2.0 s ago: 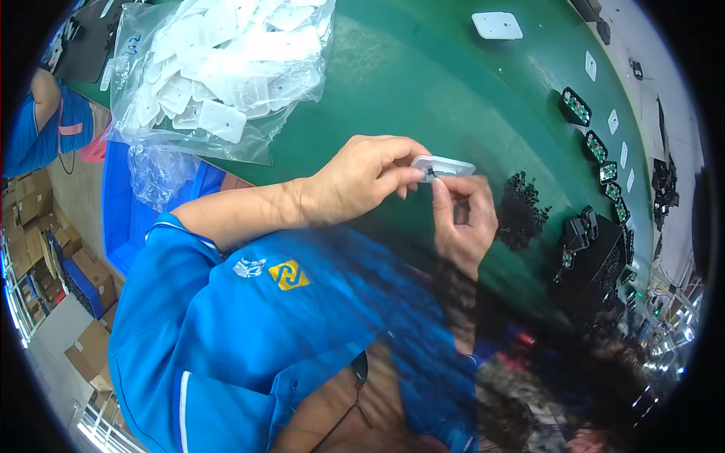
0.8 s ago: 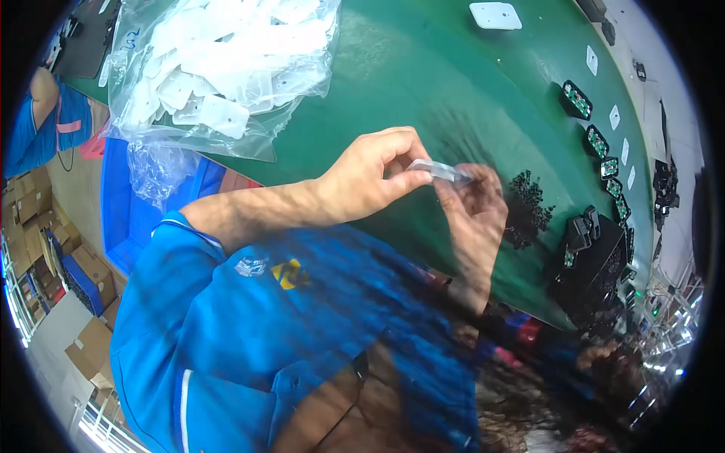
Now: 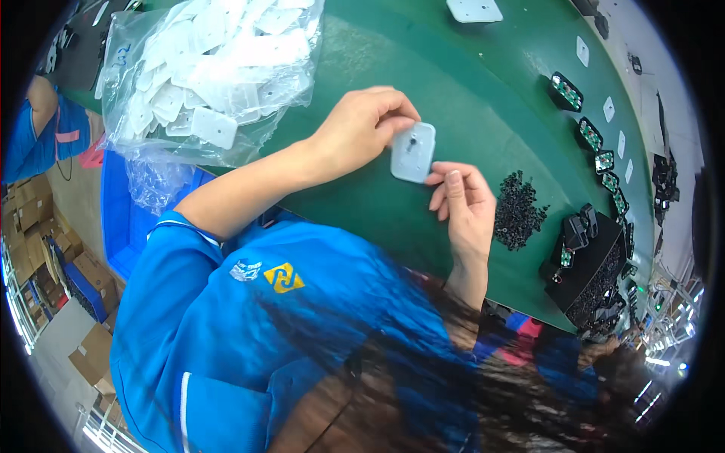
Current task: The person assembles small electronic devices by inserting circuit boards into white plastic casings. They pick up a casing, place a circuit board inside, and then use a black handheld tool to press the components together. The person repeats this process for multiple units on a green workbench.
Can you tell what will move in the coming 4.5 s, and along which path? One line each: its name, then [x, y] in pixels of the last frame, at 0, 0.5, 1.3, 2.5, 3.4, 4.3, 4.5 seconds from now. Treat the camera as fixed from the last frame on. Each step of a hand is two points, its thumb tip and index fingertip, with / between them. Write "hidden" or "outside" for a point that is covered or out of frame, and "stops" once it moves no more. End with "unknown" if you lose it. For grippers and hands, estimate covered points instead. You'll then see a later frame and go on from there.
white plastic cover: [412, 152] [414, 149] [424, 128] stops
black housing with circuit board: [566, 92] [561, 86] [462, 204] [470, 216] [481, 181] [476, 183] [472, 193]
left hand: [407, 122]/[410, 120] [422, 129]/[425, 107] [440, 200]/[459, 153] [428, 174]/[444, 167] [427, 185]/[437, 129] [408, 185]/[410, 107] [408, 191]/[415, 115]
right hand: [452, 168]/[442, 167] [553, 92]/[568, 77] [453, 189]/[466, 176] [417, 195]/[434, 183] [443, 178]/[458, 169] [445, 182]/[463, 177] [449, 191]/[471, 181]

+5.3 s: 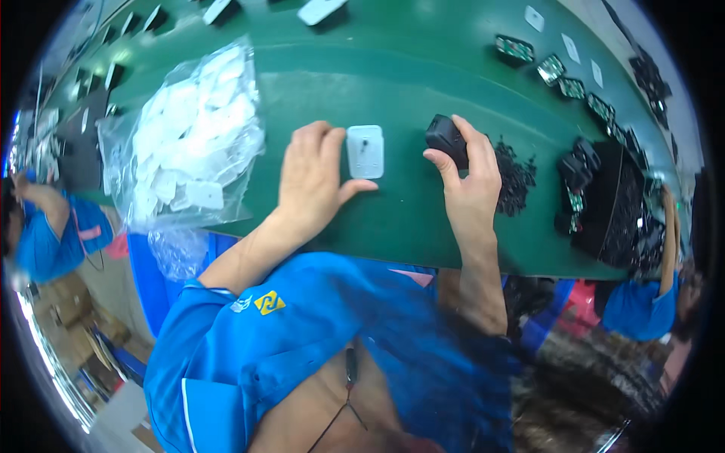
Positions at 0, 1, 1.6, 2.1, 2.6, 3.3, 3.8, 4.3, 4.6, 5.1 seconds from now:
white plastic cover: [365, 152] [365, 152] hidden hidden hidden [430, 89] [414, 15] [404, 7] stops
black housing with circuit board: [449, 140] [405, 134] [390, 144] [393, 147] [409, 110] [422, 106] [414, 32] [406, 22] stops
left hand: [366, 181]/[342, 129] [354, 145]/[367, 116] [343, 153]/[375, 130] [349, 153]/[376, 128] [383, 118]/[385, 97] [420, 81]/[421, 80] [410, 9]/[399, 20] [393, 1]/outside [422, 133]/[422, 97] [200, 156]/[191, 146]
right hand: [431, 151]/[458, 120] [414, 155]/[413, 121] [401, 157]/[392, 127] [402, 159]/[393, 129] [403, 116]/[412, 87] [444, 84]/[444, 73] [536, 136]/[531, 122] [522, 150]/[529, 143] [505, 143]/[511, 141] [520, 133]/[520, 129]

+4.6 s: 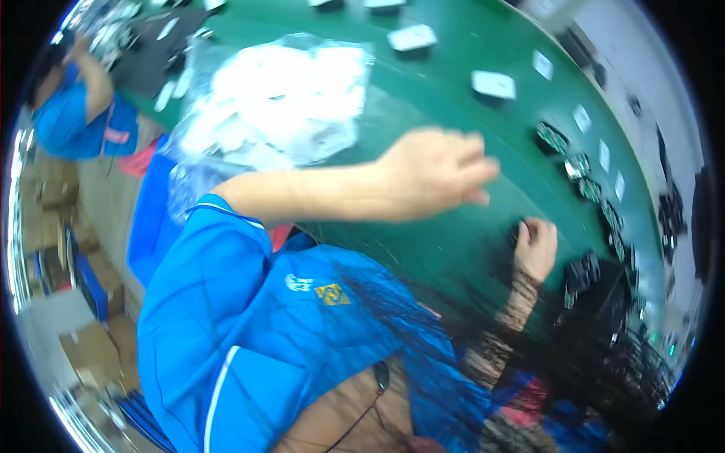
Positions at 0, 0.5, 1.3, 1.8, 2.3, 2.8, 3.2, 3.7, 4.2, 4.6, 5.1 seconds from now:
white plastic cover: hidden hidden [401, 196] [460, 218] [461, 218] [460, 220] [466, 227] [466, 227] [460, 234] [466, 231] [473, 231]
small black button: hidden hidden [458, 215] [458, 220] [458, 224] [457, 223] [461, 231] [457, 227] [460, 226] stops
left hand: [470, 193]/[483, 165] [271, 128]/[268, 115] [398, 209]/[415, 195] [451, 230]/[460, 228] [445, 226]/[463, 192] [441, 226]/[450, 218] [450, 238]/[460, 228] [452, 233]/[455, 230] [449, 237]/[447, 234] [454, 230]/[452, 229] [455, 216]/[464, 211]
right hand: [523, 224]/[529, 224] [539, 220]/[540, 217] [463, 223]/[477, 202] [462, 235]/[470, 232] [459, 236]/[467, 235] [457, 237]/[464, 240] [459, 238]/[467, 246] [468, 238]/[489, 227] [451, 239]/[460, 241] [461, 236]/[473, 225] [469, 234]/[469, 234]

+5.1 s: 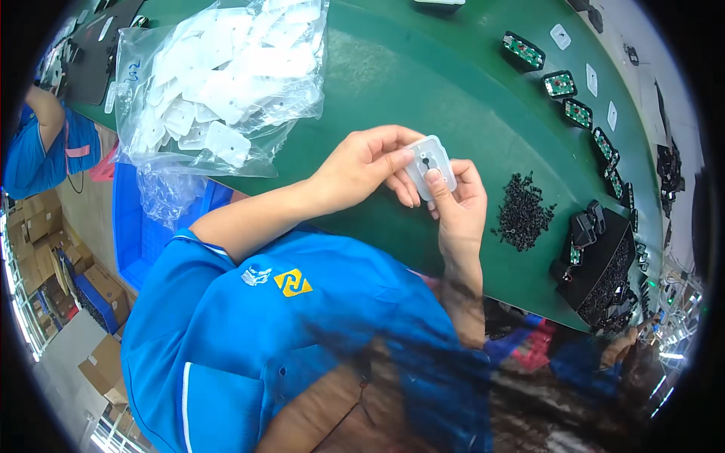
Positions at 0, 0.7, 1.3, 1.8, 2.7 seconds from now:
white plastic cover: [431, 168] [415, 144] [418, 138] [418, 138] hidden
black housing with circuit board: [522, 51] [522, 51] [497, 114] [459, 137] [415, 137]
small black button: [426, 162] [415, 139] [417, 137] [418, 136] hidden
left hand: [412, 153]/[426, 145] [411, 116]/[412, 114] [417, 182]/[428, 127] [384, 137]/[415, 103] [377, 155]/[403, 124]
right hand: [434, 172]/[435, 172] [504, 110]/[517, 104] [496, 119]/[510, 106] [472, 160]/[482, 130] [432, 156]/[429, 125]

